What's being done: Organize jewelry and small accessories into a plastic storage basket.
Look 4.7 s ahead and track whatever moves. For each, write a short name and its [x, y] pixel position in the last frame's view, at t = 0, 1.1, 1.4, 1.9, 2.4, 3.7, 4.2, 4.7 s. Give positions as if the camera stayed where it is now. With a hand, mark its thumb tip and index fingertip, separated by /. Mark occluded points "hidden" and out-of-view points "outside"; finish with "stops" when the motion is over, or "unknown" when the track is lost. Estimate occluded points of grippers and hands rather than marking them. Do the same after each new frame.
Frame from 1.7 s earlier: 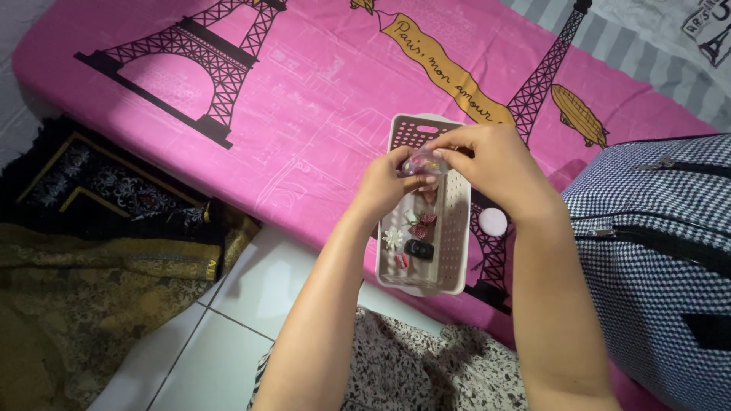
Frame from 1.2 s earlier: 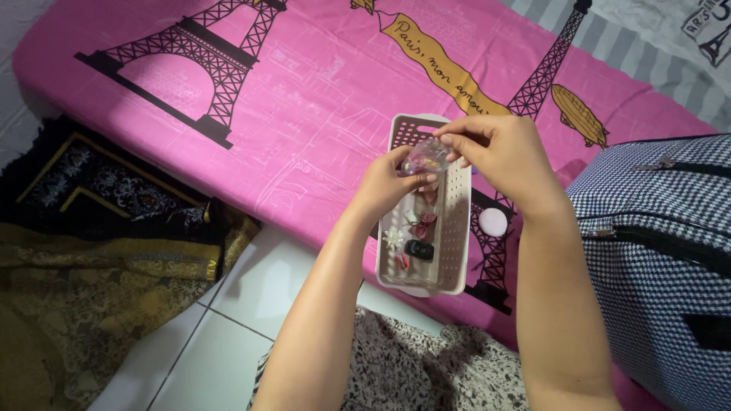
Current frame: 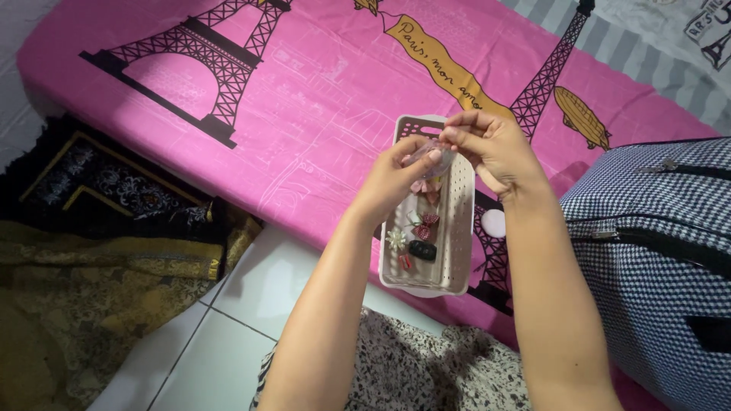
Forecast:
small clear plastic bag of accessories: [431, 159] [432, 169] [420, 159] [426, 162] [423, 159] [419, 153] [421, 154] [419, 178]
pink flower brooch: [426, 188] [426, 188] [426, 188] hidden hidden [420, 238] [417, 244] [417, 244]
left hand: [436, 155]/[439, 150] [438, 159]/[441, 162] [413, 143]/[421, 147] [421, 152]/[425, 152] [418, 149]/[422, 148] [414, 143]/[419, 139] [414, 147]/[418, 142] [416, 155]/[427, 152]
right hand: [452, 132]/[450, 124] [517, 92]/[524, 86] [467, 135]/[466, 124] [410, 164]/[399, 162] [411, 190]/[398, 175] [420, 205]/[411, 193] [425, 220]/[405, 217] [410, 199]/[396, 153]

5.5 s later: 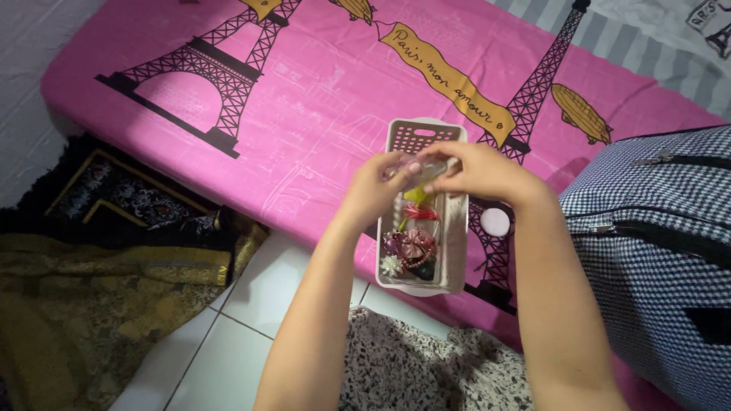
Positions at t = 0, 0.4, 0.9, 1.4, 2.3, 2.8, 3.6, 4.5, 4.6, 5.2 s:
left hand: [416, 168]/[414, 162] [409, 166]/[401, 150] [417, 171]/[412, 161] [412, 171]/[413, 161] [472, 177]/[473, 145] [473, 158]/[464, 126] [415, 145]/[402, 122] [415, 144]/[407, 123] [413, 142]/[406, 123] [410, 138]/[406, 126]
right hand: [437, 196]/[420, 168] [436, 160]/[433, 157] [426, 157]/[426, 155] [426, 154]/[419, 165] [450, 174]/[454, 160] [504, 138]/[507, 138] [439, 155]/[438, 162] [421, 158]/[416, 162] [423, 159]/[418, 164] [434, 129]/[436, 128]

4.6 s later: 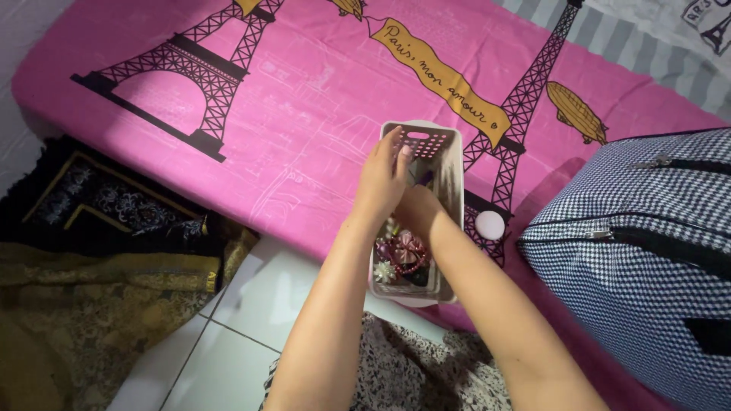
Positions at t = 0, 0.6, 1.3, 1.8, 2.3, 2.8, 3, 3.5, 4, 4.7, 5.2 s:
yellow-green pencil: hidden hidden hidden [450, 220] [454, 226] [446, 226] [442, 226] [437, 233] hidden hidden [451, 188]
black oval gadget: [418, 276] [418, 276] [418, 276] [418, 276] [418, 276] [418, 276] [418, 276] [418, 276] [418, 276] [417, 234] [416, 200]
pink flower brooch: [408, 250] [408, 250] [408, 250] [408, 250] [402, 243] hidden hidden hidden hidden [422, 204] [422, 204]
left hand: [407, 149]/[400, 128] [403, 145]/[400, 131] [405, 149]/[403, 135] [407, 150]/[404, 138] [411, 153]/[410, 144] [412, 152]/[409, 143] [413, 153]/[411, 144] [416, 154]/[414, 145] [420, 157]/[417, 145] [421, 159]/[417, 147] [394, 137]/[422, 136]
right hand: [417, 165]/[412, 169] [429, 136]/[431, 135] [382, 228]/[377, 218] [405, 239]/[416, 233] [414, 234]/[422, 224] [413, 231]/[420, 223] [413, 249]/[412, 239] [399, 235]/[398, 232] [397, 264]/[406, 254] [414, 273]/[411, 257] [423, 191]/[428, 195]

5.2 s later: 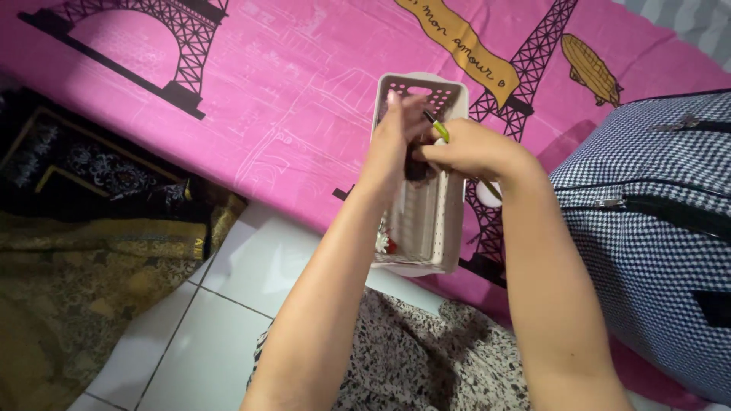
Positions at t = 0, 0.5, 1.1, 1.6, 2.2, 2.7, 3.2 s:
yellow-green pencil: [459, 152] [455, 129] [391, 146] [395, 139] [387, 138] [386, 135] [398, 139]
black oval gadget: [416, 167] [413, 149] [404, 140] [404, 134] [397, 131] [397, 134] [408, 133]
small red clip: [391, 245] [391, 245] [391, 245] [391, 245] [391, 245] [410, 180] [430, 111]
left hand: [394, 96]/[424, 95] [380, 107]/[434, 108] [397, 98]/[407, 88] [392, 91]/[400, 82] [386, 91]/[393, 82] [393, 92]/[398, 81] [404, 87]/[427, 94]
right hand: [424, 156]/[428, 162] [425, 116]/[446, 118] [437, 115]/[438, 111] [384, 244]/[393, 235] [400, 228]/[411, 221] [404, 240]/[400, 231] [421, 126]/[430, 86]

